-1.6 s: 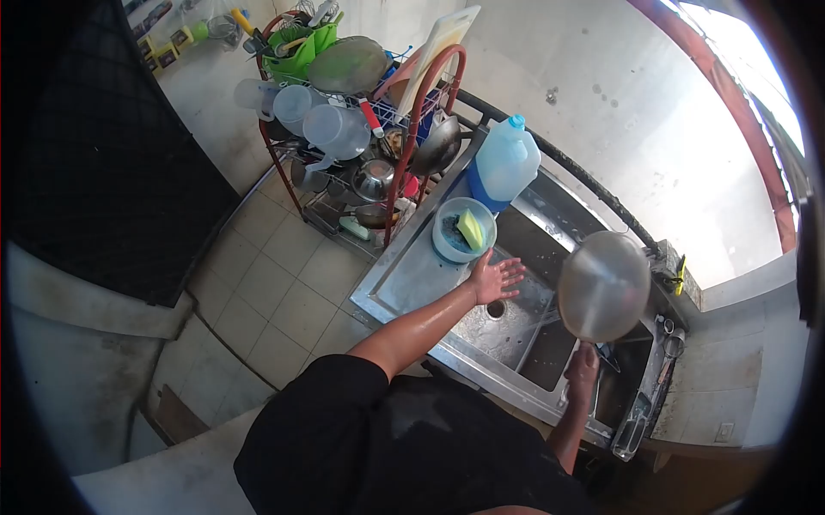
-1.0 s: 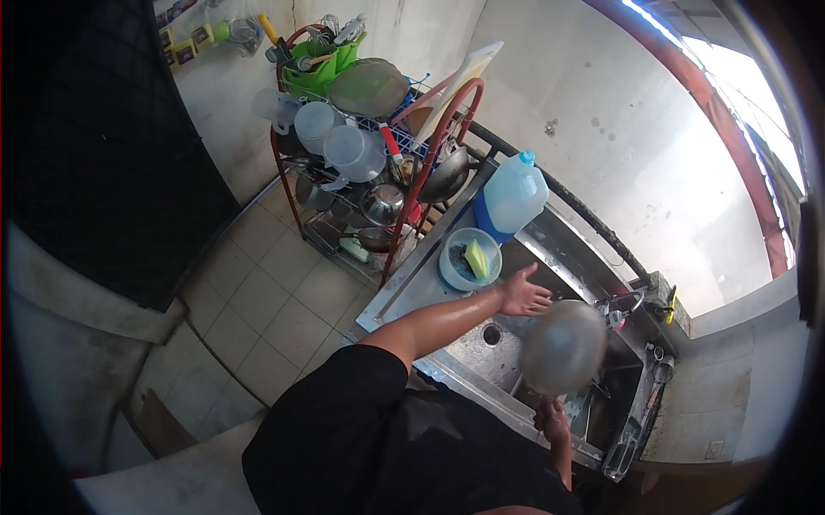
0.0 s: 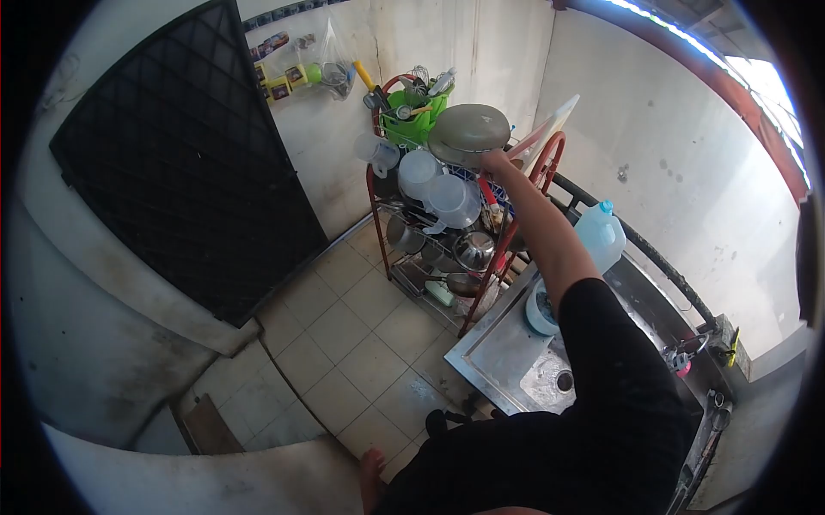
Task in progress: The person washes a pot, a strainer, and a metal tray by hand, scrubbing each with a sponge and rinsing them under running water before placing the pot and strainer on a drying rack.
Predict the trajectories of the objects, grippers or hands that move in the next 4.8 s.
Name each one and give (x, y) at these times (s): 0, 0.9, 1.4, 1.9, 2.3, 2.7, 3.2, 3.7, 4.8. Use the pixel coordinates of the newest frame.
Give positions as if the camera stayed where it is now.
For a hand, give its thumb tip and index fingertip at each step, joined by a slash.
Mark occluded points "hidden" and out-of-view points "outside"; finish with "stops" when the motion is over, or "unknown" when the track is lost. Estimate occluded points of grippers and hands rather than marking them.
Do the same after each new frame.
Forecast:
round mesh strainer with handle: (470, 133) (492, 148) stops
small rectangular steel container: (667, 507) (667, 507) (667, 507) (671, 502) (688, 449) (617, 378) (636, 383) (624, 388) (618, 383)
left hand: (372, 452)/(374, 452) (445, 377)/(450, 375) (632, 383)/(630, 386) (611, 379)/(610, 385) (619, 385)/(612, 387) (632, 371)/(617, 367) (632, 369)/(627, 366) (637, 370)/(632, 378) (625, 365)/(623, 376)
right hand: (478, 156)/(476, 161) (642, 378)/(638, 373) (665, 424)/(667, 420) (665, 506)/(680, 504) (694, 454)/(694, 451) (631, 383)/(621, 385) (643, 391)/(644, 387) (639, 382)/(634, 385) (632, 393)/(637, 382)

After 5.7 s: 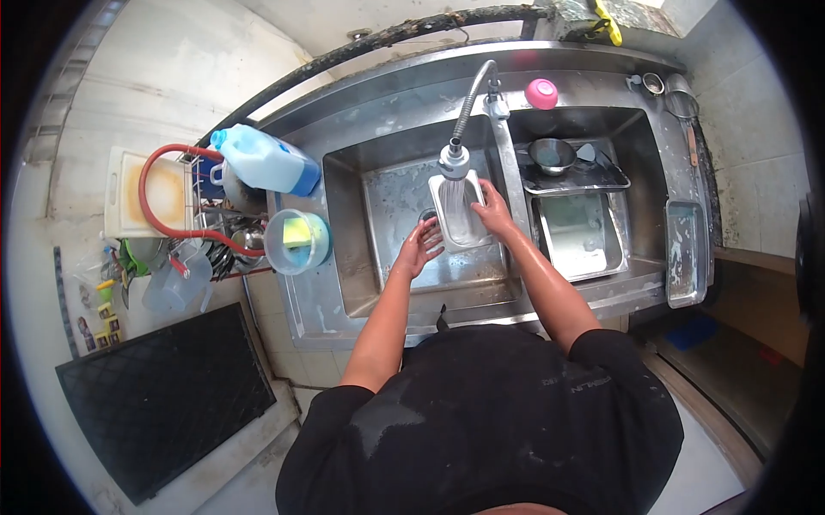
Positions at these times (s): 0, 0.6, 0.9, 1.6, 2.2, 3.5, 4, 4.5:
small rectangular steel container: (460, 210) (462, 230) (458, 217) (451, 219) (455, 201) (215, 314) hidden hidden
left hand: (420, 221)/(437, 219) (458, 223)/(457, 226) (419, 210)/(438, 210) (461, 238)/(432, 208) (425, 215)/(458, 204) (215, 313)/(208, 322) (208, 264)/(207, 262) (217, 261)/(213, 260)
right hand: (470, 206)/(472, 181) (474, 201)/(476, 192) (487, 185)/(478, 193) (465, 211)/(461, 206) (509, 220)/(505, 210) (472, 201)/(473, 206) (504, 236)/(498, 240) (489, 231)/(479, 236)

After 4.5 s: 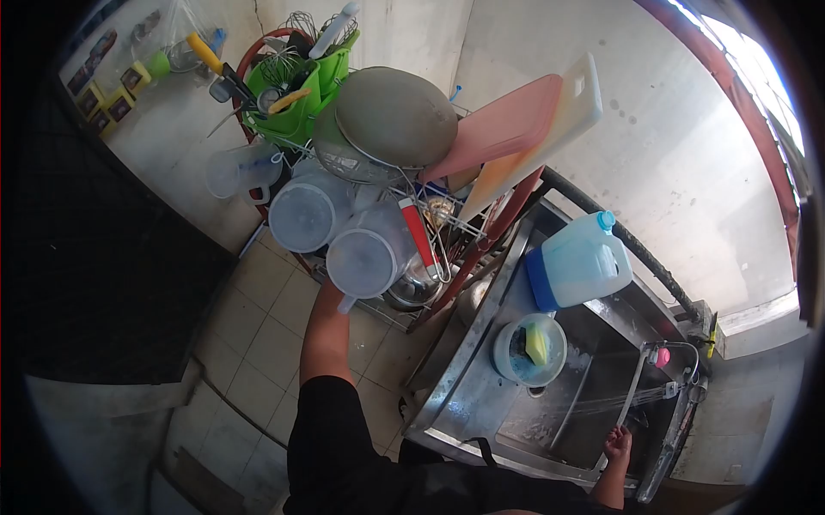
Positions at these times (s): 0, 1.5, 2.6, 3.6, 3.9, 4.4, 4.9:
large deep steel tray: hidden (624, 442) (663, 446) (661, 462) (625, 418) (622, 386) (587, 393)
left hand: (349, 241)/(341, 232) (391, 476)/(391, 468) (479, 481)/(480, 474) (594, 432)/(588, 433) (579, 421)/(577, 419) (606, 398)/(615, 367) (556, 400)/(559, 383)
right hand: (623, 425)/(618, 425) (596, 457)/(595, 457) (669, 447)/(668, 440) (671, 472)/(676, 464) (638, 452)/(640, 450) (623, 411)/(625, 404) (597, 410)/(599, 409)

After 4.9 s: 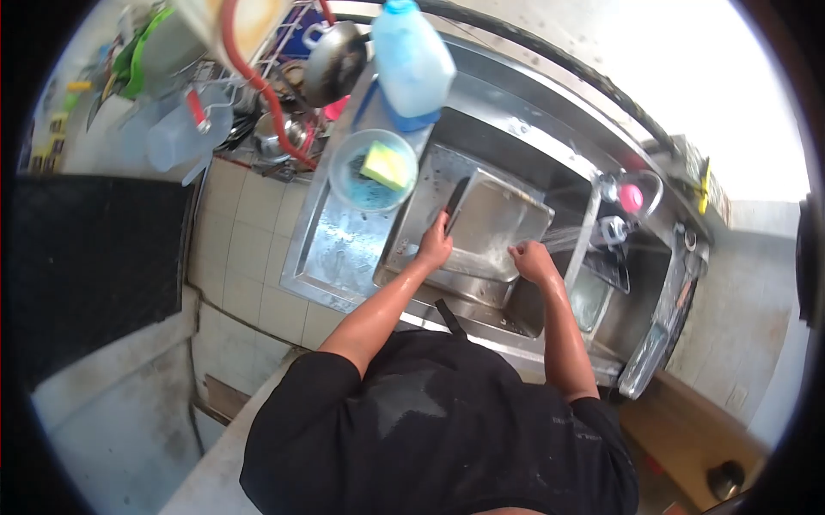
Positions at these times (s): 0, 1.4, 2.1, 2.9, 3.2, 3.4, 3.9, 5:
large deep steel tray: (491, 228) (451, 237) (458, 236) (454, 237) (450, 236) (452, 236) (451, 240) (454, 232)
yellow-green sponge with scouring pad: (384, 166) (538, 215) (498, 268) (500, 283) (495, 226) (458, 192) (447, 190) (476, 272)
left hand: (447, 236)/(448, 215) (409, 236)/(400, 224) (563, 223)/(555, 187) (430, 228)/(427, 215) (449, 220)/(434, 204) (451, 218)/(435, 200) (449, 223)/(435, 202) (450, 216)/(433, 197)
right hand: (512, 252)/(519, 252) (562, 211)/(547, 199) (512, 234)/(504, 231) (506, 273)/(511, 267) (497, 225)/(503, 215) (458, 199)/(464, 187) (451, 195)/(453, 181) (476, 264)/(476, 268)

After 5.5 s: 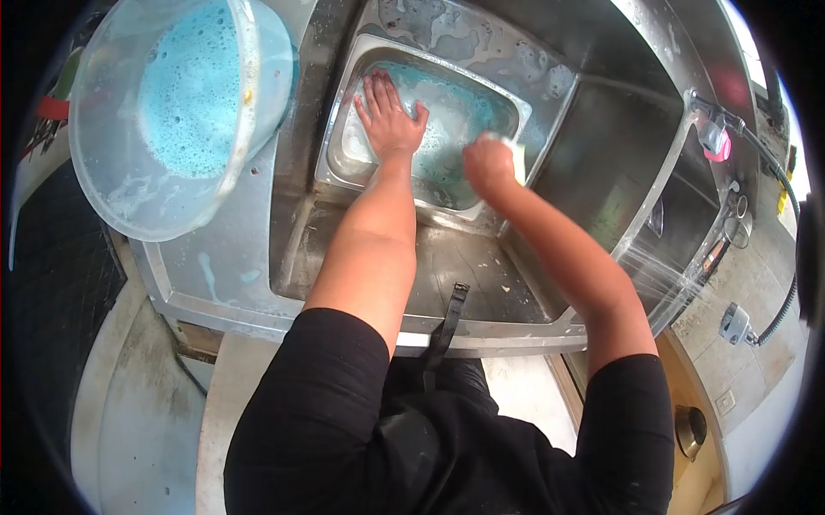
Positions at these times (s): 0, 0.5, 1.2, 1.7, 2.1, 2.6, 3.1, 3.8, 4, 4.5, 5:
large deep steel tray: (424, 127) (423, 130) (431, 138) (515, 188) (755, 343) (544, 401) (427, 412) (320, 481) (329, 473) (346, 453) (362, 451)
yellow-green sponge with scouring pad: (509, 154) (447, 204) (525, 250) (555, 286) (572, 302) (571, 387) (462, 358) (359, 355) (356, 360) (356, 352) (329, 345)
left hand: (417, 103)/(383, 73) (418, 105)/(385, 74) (357, 115)/(349, 91) (500, 196)/(508, 180) (605, 510)/outside outside (311, 475)/(320, 486) (264, 512)/outside (261, 508)/(268, 505) (272, 498)/(281, 495) (277, 496)/(284, 494)
right hand: (475, 159)/(478, 160) (450, 188)/(451, 190) (534, 242)/(541, 222) (568, 284)/(575, 257) (584, 306)/(590, 278) (594, 381)/(609, 361) (435, 371)/(426, 358) (337, 364)/(328, 359) (330, 368)/(323, 361) (313, 365)/(310, 354) (293, 364)/(288, 353)

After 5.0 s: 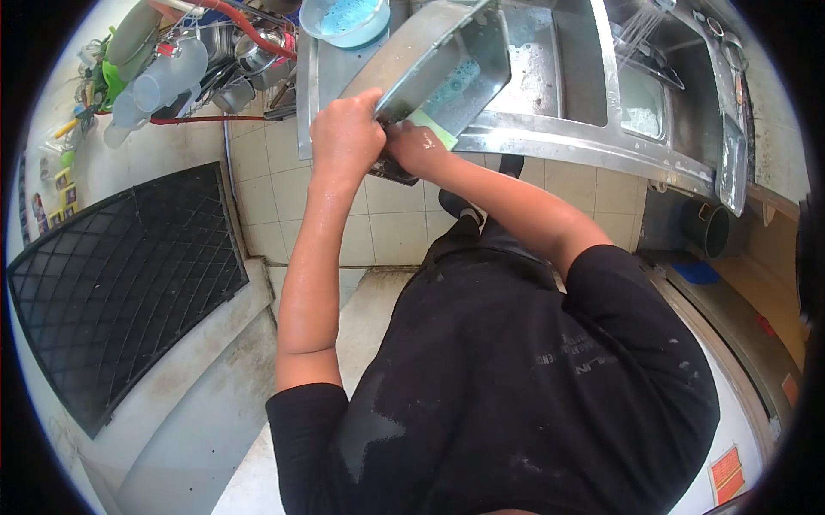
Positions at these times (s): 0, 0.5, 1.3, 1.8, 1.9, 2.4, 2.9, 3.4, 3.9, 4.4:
large deep steel tray: (433, 80) (425, 86) (451, 78) (452, 73) (446, 76) (452, 38) (532, 23) (554, 38) (570, 85) (531, 90)
yellow-green sponge with scouring pad: (428, 129) (456, 109) (419, 166) (404, 122) (424, 94) (546, 98) (491, 83) (620, 127) (563, 86) (519, 84)
left hand: (366, 122)/(373, 110) (365, 114)/(375, 101) (375, 103)/(387, 87) (373, 97)/(387, 80) (371, 99)/(385, 82) (392, 73)/(408, 51) (467, 74)/(475, 70) (505, 77)/(514, 81) (536, 109)/(535, 112) (508, 117)/(506, 118)
right hand: (403, 152)/(400, 148) (433, 126)/(433, 121) (394, 146)/(392, 148) (389, 65)/(373, 73) (430, 43)/(410, 46) (574, 91)/(553, 76) (472, 105)/(462, 84) (623, 118)/(613, 112) (564, 98)/(561, 77) (533, 93)/(525, 77)

